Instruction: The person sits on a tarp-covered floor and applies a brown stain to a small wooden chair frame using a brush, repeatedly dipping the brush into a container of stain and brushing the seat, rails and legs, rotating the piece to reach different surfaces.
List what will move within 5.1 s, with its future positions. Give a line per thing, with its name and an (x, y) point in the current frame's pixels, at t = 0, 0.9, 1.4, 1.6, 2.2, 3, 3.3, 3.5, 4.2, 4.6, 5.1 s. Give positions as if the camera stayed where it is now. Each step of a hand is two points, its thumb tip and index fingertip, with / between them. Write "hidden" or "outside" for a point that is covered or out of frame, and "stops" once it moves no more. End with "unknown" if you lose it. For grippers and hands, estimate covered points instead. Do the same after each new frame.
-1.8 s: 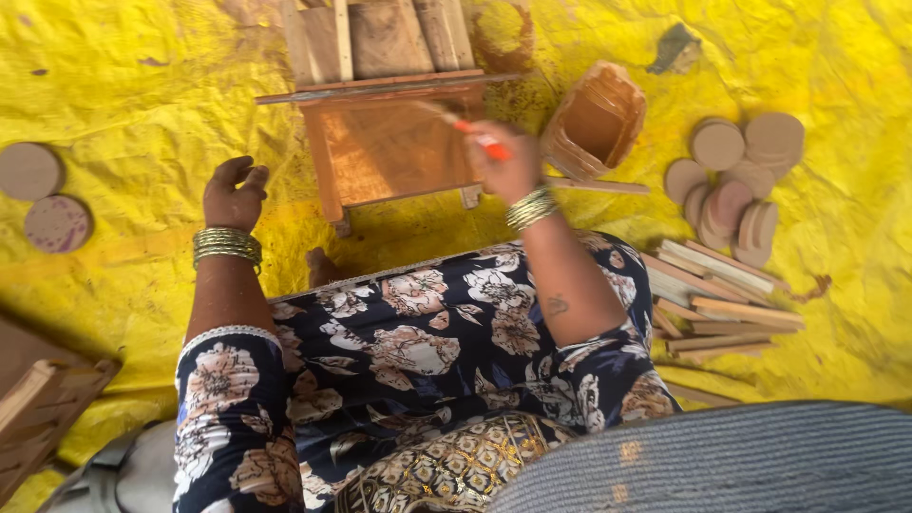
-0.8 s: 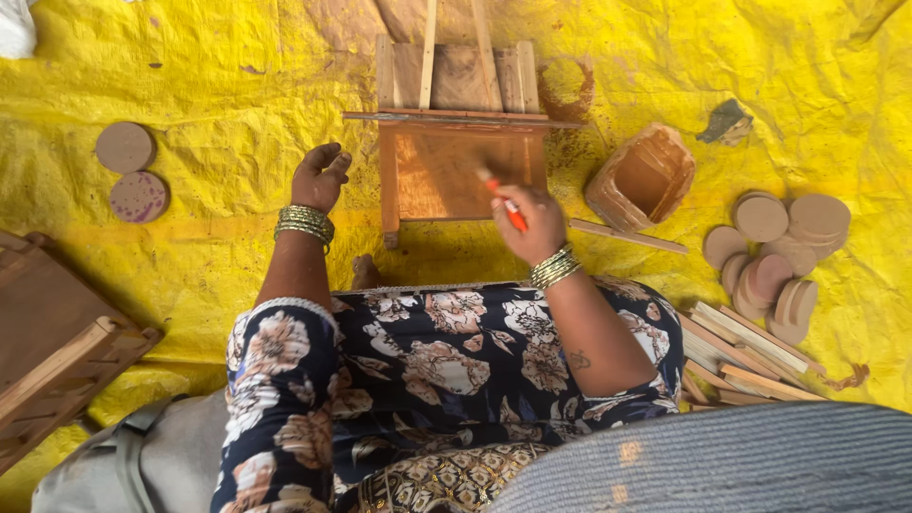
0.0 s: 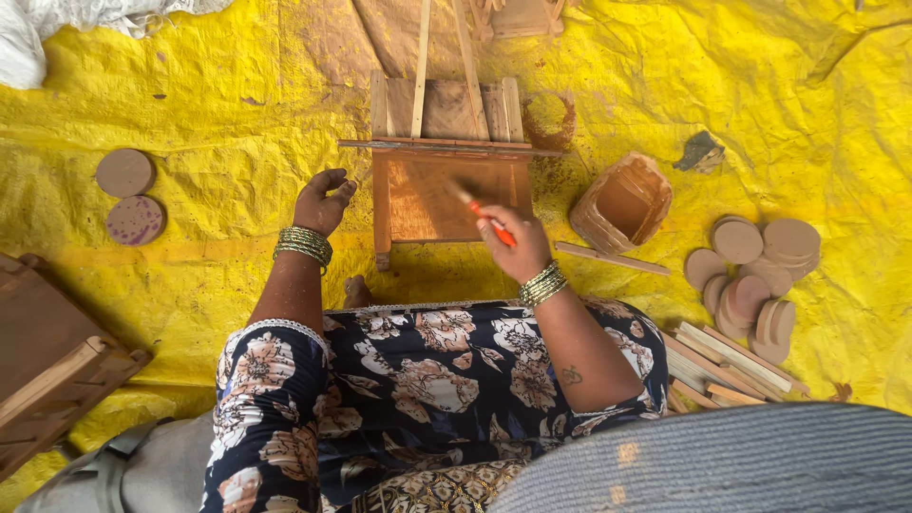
orange-handled paintbrush: (479, 211) (633, 224) (665, 217) (665, 219) (673, 212) (629, 211) (626, 212) (626, 213) (658, 202) (570, 137) (502, 83)
left hand: (356, 179)/(345, 168) (361, 185)/(348, 170) (364, 191)/(352, 174) (366, 192)/(352, 174) (367, 194)/(354, 176) (372, 199)/(358, 179) (379, 198)/(365, 182) (392, 206)/(378, 192) (393, 220)/(365, 192) (390, 215)/(369, 205) (389, 211)/(368, 204)
right hand: (484, 223)/(487, 214) (639, 209)/(641, 217) (688, 198)/(679, 203) (675, 203)/(668, 209) (688, 198)/(680, 201) (640, 192)/(632, 195) (641, 192)/(633, 193) (643, 197)/(633, 198) (681, 195)/(669, 196) (599, 130)/(591, 130) (502, 52)/(506, 69)

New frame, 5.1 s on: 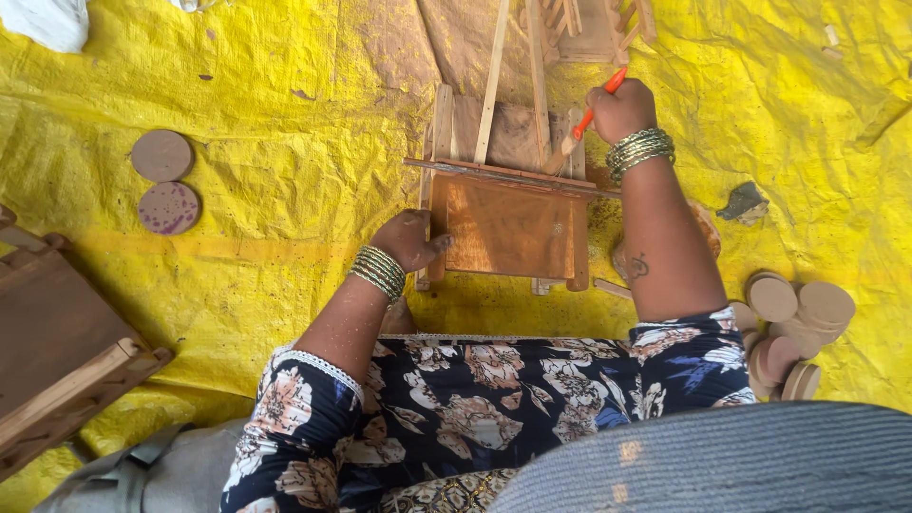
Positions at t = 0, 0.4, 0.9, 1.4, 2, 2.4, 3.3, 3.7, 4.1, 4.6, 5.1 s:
orange-handled paintbrush: (584, 123) (538, 132) (555, 133) (547, 148) (539, 150) (557, 104) (530, 135) (557, 132) (544, 130) (539, 136) (534, 162)
right hand: (591, 92)/(590, 109) (551, 110)/(546, 122) (564, 118)/(560, 124) (563, 134)/(558, 140) (543, 144)/(542, 146) (561, 104)/(562, 104) (538, 144)/(536, 136) (550, 139)/(549, 135) (560, 125)/(557, 132) (532, 145)/(539, 138) (552, 150)/(549, 156)

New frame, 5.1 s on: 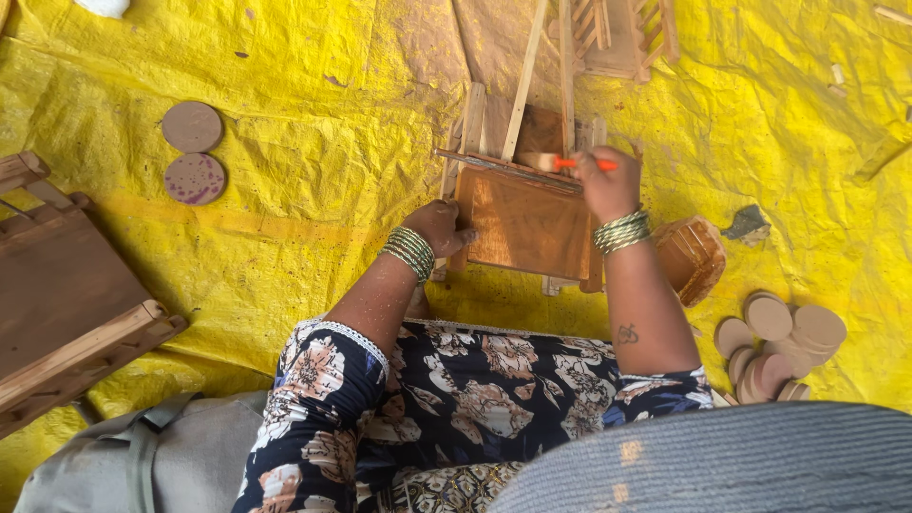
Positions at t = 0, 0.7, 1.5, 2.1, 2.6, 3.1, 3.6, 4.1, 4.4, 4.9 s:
orange-handled paintbrush: (563, 162) (574, 150) (627, 190) (685, 220) (657, 194) (608, 212) (549, 228) (485, 235) (462, 261) (462, 266)
small wooden frame with two long shafts: (530, 177) (532, 180) (530, 183) (536, 183) (535, 181) (502, 180) (454, 161) (404, 145) (397, 156) (412, 153)
left hand: (475, 234)/(450, 221) (472, 235)/(450, 222) (474, 234)/(449, 219) (479, 283)/(439, 262) (464, 259)/(465, 252) (406, 197)/(415, 198) (298, 153)/(322, 149) (220, 86)/(225, 88) (225, 62)/(254, 73) (300, 34)/(305, 33)
right hand: (582, 153)/(578, 159) (596, 126)/(588, 137) (644, 187)/(638, 187) (676, 210)/(683, 202) (641, 207)/(647, 194) (598, 229)/(603, 220) (532, 249)/(538, 230) (462, 271)/(470, 246) (441, 297)/(445, 271) (445, 300)/(449, 276)

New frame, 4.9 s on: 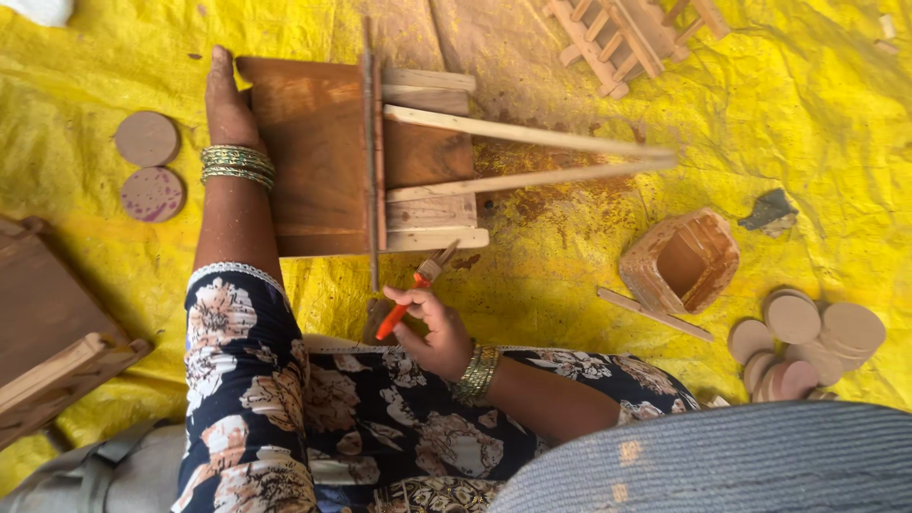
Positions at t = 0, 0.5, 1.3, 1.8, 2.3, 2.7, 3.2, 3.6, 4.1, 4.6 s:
orange-handled paintbrush: (416, 289) (637, 303) (726, 294) (718, 311) (731, 296) (712, 299) (724, 304) (710, 289) (698, 289) (706, 296)
left hand: (208, 38)/(231, 34) (216, 48)/(198, 47) (379, 257)/(326, 208) (411, 288)/(355, 212) (412, 285)/(365, 216) (411, 280)/(368, 213) (410, 280)/(369, 216) (408, 278)/(368, 218) (400, 266)/(362, 215) (400, 268)/(363, 217)
right hand: (397, 328)/(400, 302) (668, 330)/(642, 310) (746, 287)/(744, 287) (763, 304)/(738, 301) (747, 281)/(734, 281) (741, 277)/(737, 291) (737, 289)/(741, 296) (723, 285)/(728, 288) (730, 281)/(720, 279) (737, 284)/(725, 280)

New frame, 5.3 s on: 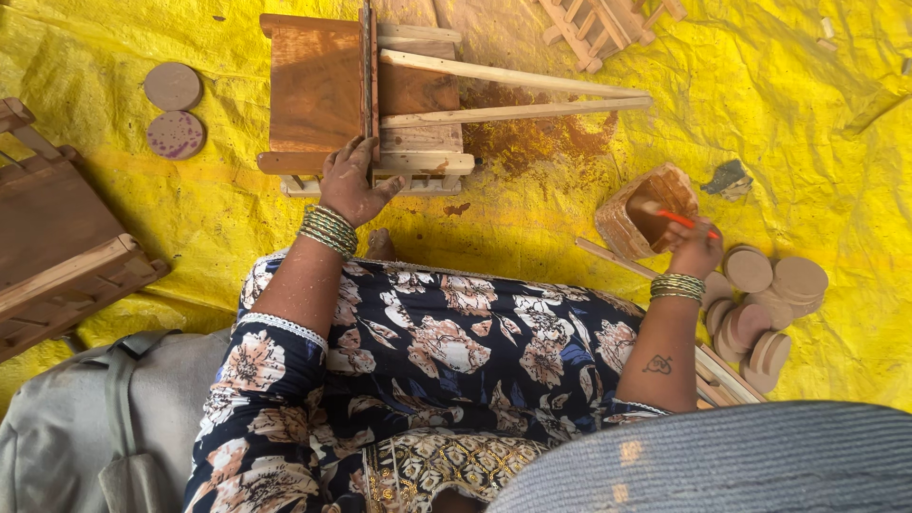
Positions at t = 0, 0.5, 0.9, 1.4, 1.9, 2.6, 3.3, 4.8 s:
orange-handled paintbrush: (674, 217) (597, 174) (466, 137) (443, 143) (451, 146) (452, 157) (495, 158) (449, 149)
left hand: (402, 181)/(371, 137) (383, 175)/(364, 166) (380, 181)/(367, 154) (380, 185)/(356, 142) stops
right hand: (712, 208)/(694, 211) (646, 187)/(628, 187) (506, 118)/(488, 129) (471, 144)/(465, 142) (477, 152)/(473, 149) (473, 156)/(470, 155) (517, 145)/(516, 147) (446, 171)/(450, 167)

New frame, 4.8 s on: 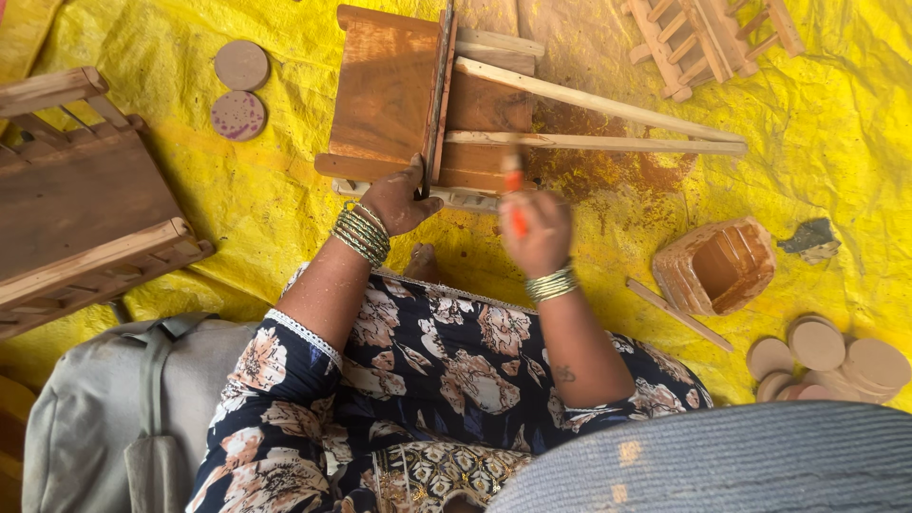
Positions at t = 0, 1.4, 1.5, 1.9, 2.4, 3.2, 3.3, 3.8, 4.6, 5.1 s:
orange-handled paintbrush: (514, 182) (520, 182) (472, 200) (580, 176) (549, 164) (622, 174) (614, 174) (517, 169) (469, 178) (467, 188)
right hand: (507, 205)/(512, 201) (518, 204)/(520, 197) (486, 215)/(484, 207) (589, 186)/(581, 184) (559, 179)/(556, 171) (628, 181)/(623, 175) (621, 180)/(615, 175) (526, 191)/(524, 178) (476, 214)/(475, 193) (475, 221)/(474, 201)

